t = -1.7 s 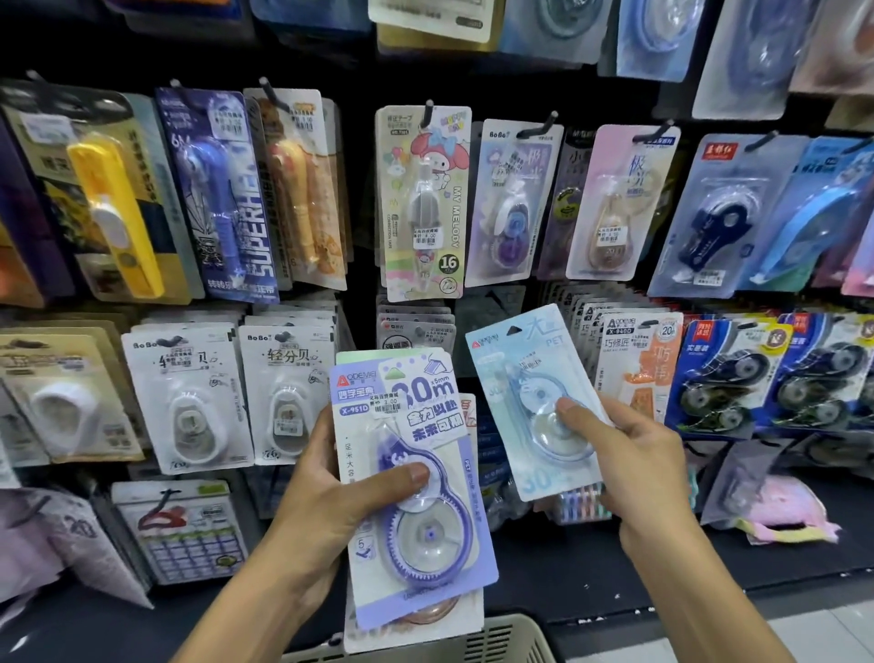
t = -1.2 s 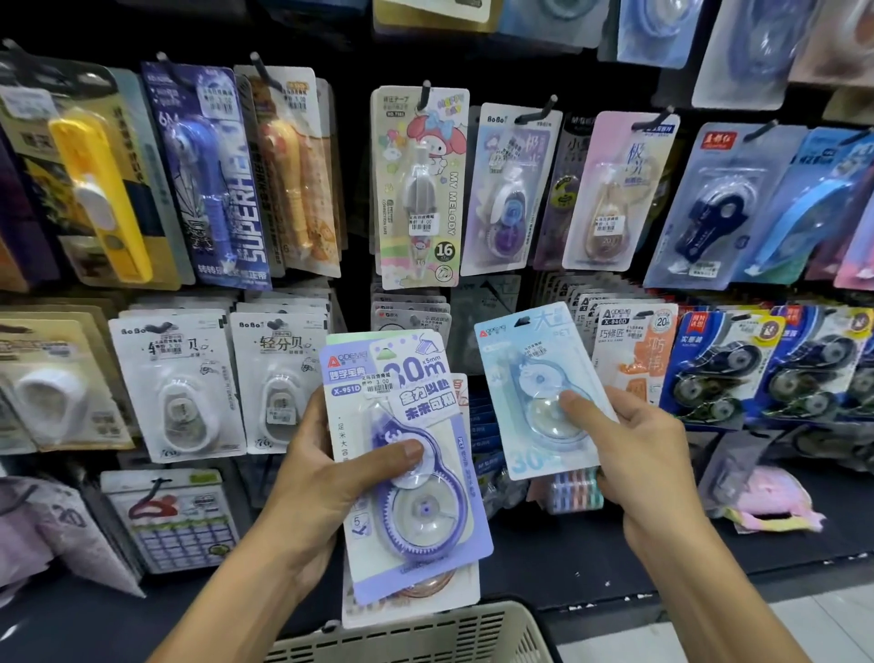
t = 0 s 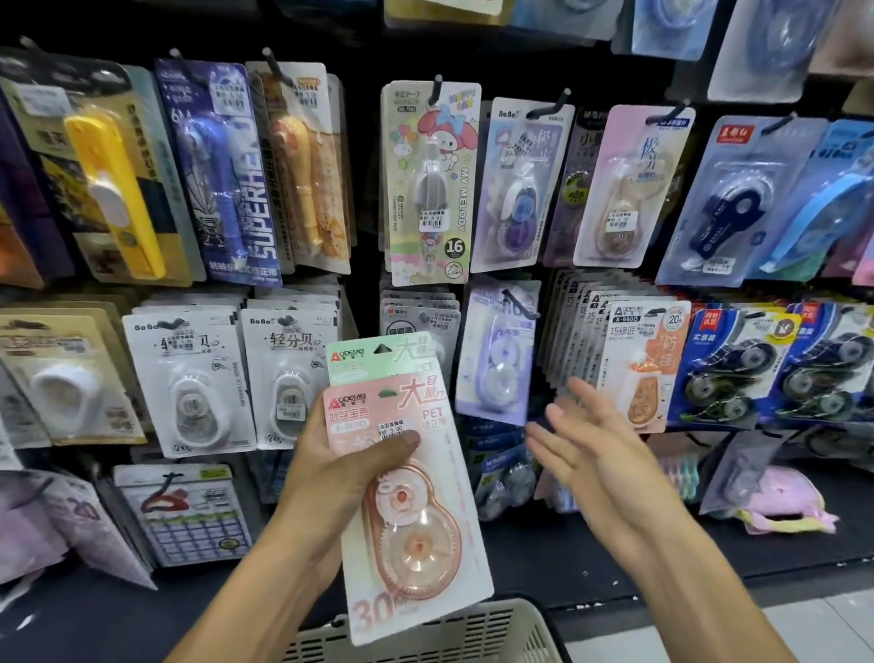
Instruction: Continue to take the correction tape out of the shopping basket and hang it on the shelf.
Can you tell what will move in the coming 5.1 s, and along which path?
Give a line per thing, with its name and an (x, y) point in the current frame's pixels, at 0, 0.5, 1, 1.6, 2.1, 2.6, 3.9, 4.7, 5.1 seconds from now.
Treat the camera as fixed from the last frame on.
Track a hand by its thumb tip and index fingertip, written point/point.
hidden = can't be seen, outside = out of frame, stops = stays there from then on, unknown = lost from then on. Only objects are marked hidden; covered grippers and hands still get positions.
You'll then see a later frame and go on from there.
pink correction tape pack: (407, 503) (493, 413) (523, 358) (477, 320) (477, 320) hidden hidden hidden hidden
green correction tape pack: (382, 358) (404, 441) (406, 423) (409, 400) (553, 386) (494, 332) hidden hidden hidden
left hand: (415, 457)/(386, 397) (418, 447)/(392, 378) (401, 430)/(378, 371) (415, 410)/(394, 367) (420, 447)/(399, 389) (406, 447)/(384, 383) outside outside outside
right hand: (542, 409)/(557, 376) (515, 432)/(534, 390) (530, 406)/(534, 368) (473, 395)/(463, 395) (579, 421)/(576, 397) (510, 346)/(529, 366) outside outside outside

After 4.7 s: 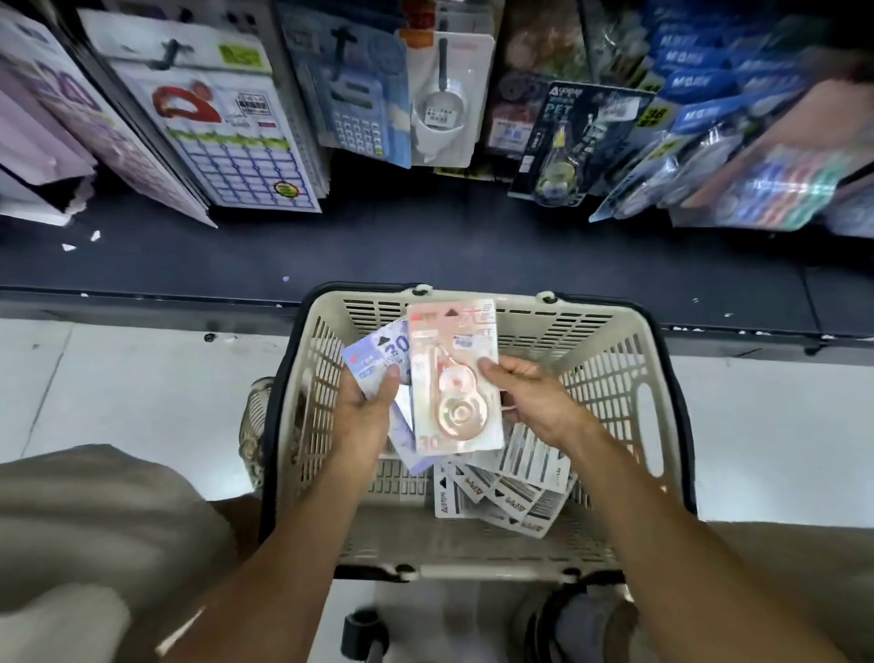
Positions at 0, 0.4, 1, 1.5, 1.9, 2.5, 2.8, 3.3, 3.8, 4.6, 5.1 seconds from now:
purple 30m correction tape pack: (386, 383) (397, 498) hidden hidden hidden (459, 503) (439, 513) (415, 515) (421, 473) (693, 54) outside
pink correction tape pack: (455, 376) (394, 423) (400, 433) (359, 407) hidden hidden hidden hidden hidden (635, 20) outside
pink correction tape pack: hidden (497, 434) (459, 459) (391, 445) (400, 407) (391, 393) (392, 396) (380, 395) (423, 321) hidden hidden
blue 30m correction tape pack: hidden hidden hidden (432, 422) (467, 395) (451, 403) (443, 418) (432, 420) (479, 369) hidden hidden
pink correction tape pack: hidden hidden hidden hidden hidden (517, 397) (511, 418) (495, 427) (581, 404) outside outside
left hand: (391, 369)/(390, 366) (410, 418)/(384, 394) (437, 425)/(427, 399) (406, 444)/(378, 411) (408, 407)/(376, 386) (427, 392)/(440, 400) (445, 423)/(430, 422) (431, 431)/(417, 423) (493, 375)/(455, 335) unknown
right hand: (469, 371)/(460, 375) (530, 473)/(509, 419) (454, 411)/(447, 399) (442, 461)/(431, 400) (477, 411)/(479, 404) (465, 432)/(456, 437) (509, 409)/(504, 415) (501, 428)/(482, 402) (600, 363)/(599, 383) outside outside

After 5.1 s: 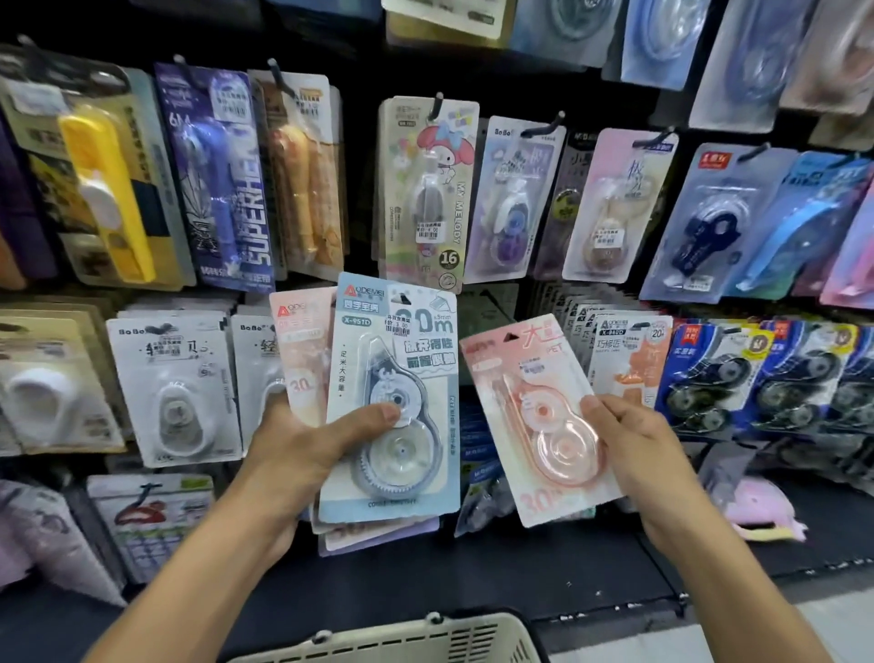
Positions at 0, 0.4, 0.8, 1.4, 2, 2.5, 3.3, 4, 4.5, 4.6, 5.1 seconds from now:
purple 30m correction tape pack: (389, 539) (390, 539) (413, 551) (424, 538) (424, 559) (401, 521) (389, 424) (378, 422) (446, 414) (515, 397) (523, 393)
pink correction tape pack: (369, 532) (370, 533) (404, 535) (399, 531) (413, 498) (393, 412) (529, 399) (554, 403) (513, 345) stops
pink correction tape pack: (306, 362) (308, 362) (336, 379) (374, 412) (444, 399) (553, 406) (477, 342) (477, 342) hidden hidden hidden
blue 30m correction tape pack: (392, 399) (398, 401) (422, 403) (545, 405) (492, 330) (492, 330) hidden hidden hidden hidden hidden
pink correction tape pack: (542, 420) (531, 395) (494, 331) (494, 331) hidden hidden hidden hidden hidden hidden hidden
left hand: (390, 427)/(381, 376) (393, 426)/(382, 373) (430, 428)/(411, 385) (414, 431)/(393, 392) (438, 456)/(402, 391) (395, 426)/(361, 364) (388, 423)/(373, 372) (373, 417)/(362, 370) (417, 426)/(404, 380) (403, 424)/(386, 368) (373, 421)/(352, 365)
right hand: (578, 404)/(555, 425) (581, 383)/(571, 400) (429, 456)/(441, 420) (570, 417)/(569, 400) (481, 428)/(475, 424) (563, 435)/(575, 422) (551, 424)/(556, 411) (580, 416)/(605, 410) (464, 436)/(487, 390) (521, 410)/(545, 374) (539, 401)/(538, 396)

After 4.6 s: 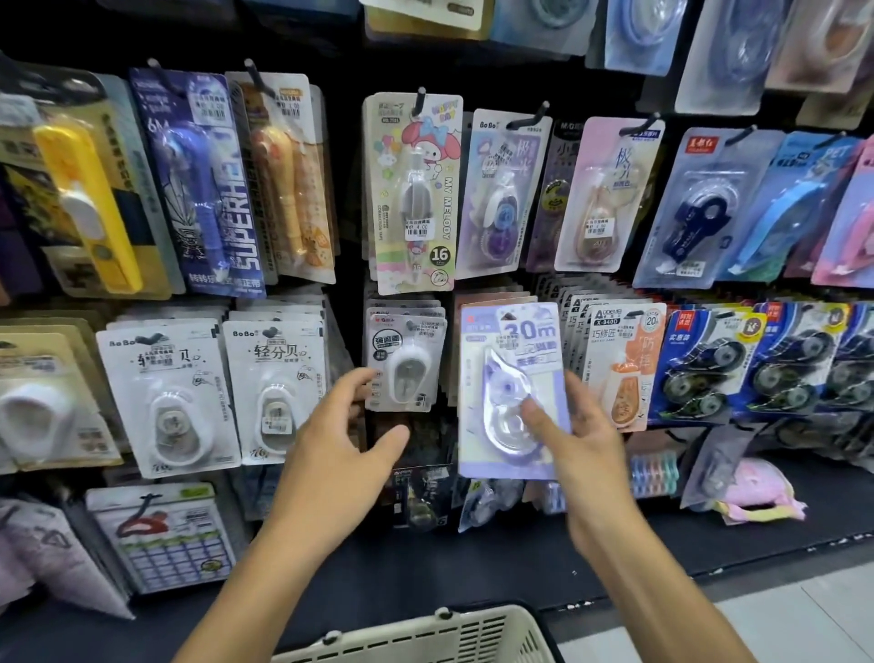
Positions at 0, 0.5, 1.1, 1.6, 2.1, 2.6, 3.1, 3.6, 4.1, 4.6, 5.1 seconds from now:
purple 30m correction tape pack: (512, 391) (520, 386) (497, 345) (497, 345) (497, 345) (497, 345) (497, 345) (497, 345) (497, 345) (497, 345) hidden
green correction tape pack: hidden hidden outside outside outside (395, 659) (424, 538) (532, 503) (442, 615) (424, 362) (389, 468)
purple 30m correction tape pack: hidden hidden outside outside outside outside outside (459, 547) (455, 471) (535, 396) (515, 344)
purple 30m correction tape pack: hidden hidden outside outside outside outside outside (370, 543) (368, 504) (376, 443) (448, 414)
left hand: (400, 423)/(381, 368) (370, 421)/(346, 366) (385, 646)/(396, 605) outside outside outside/(390, 660) (384, 524)/(396, 511) (389, 467)/(351, 421) (426, 466)/(417, 438) (400, 420)/(375, 381) (430, 435)/(405, 387)
right hand: (518, 404)/(540, 367) (536, 394)/(535, 389) (467, 605)/(458, 597) outside outside outside/(388, 653) (400, 646)/(400, 572) (465, 500)/(454, 487) (462, 483)/(484, 419) (553, 403)/(560, 378) (474, 429)/(499, 384)

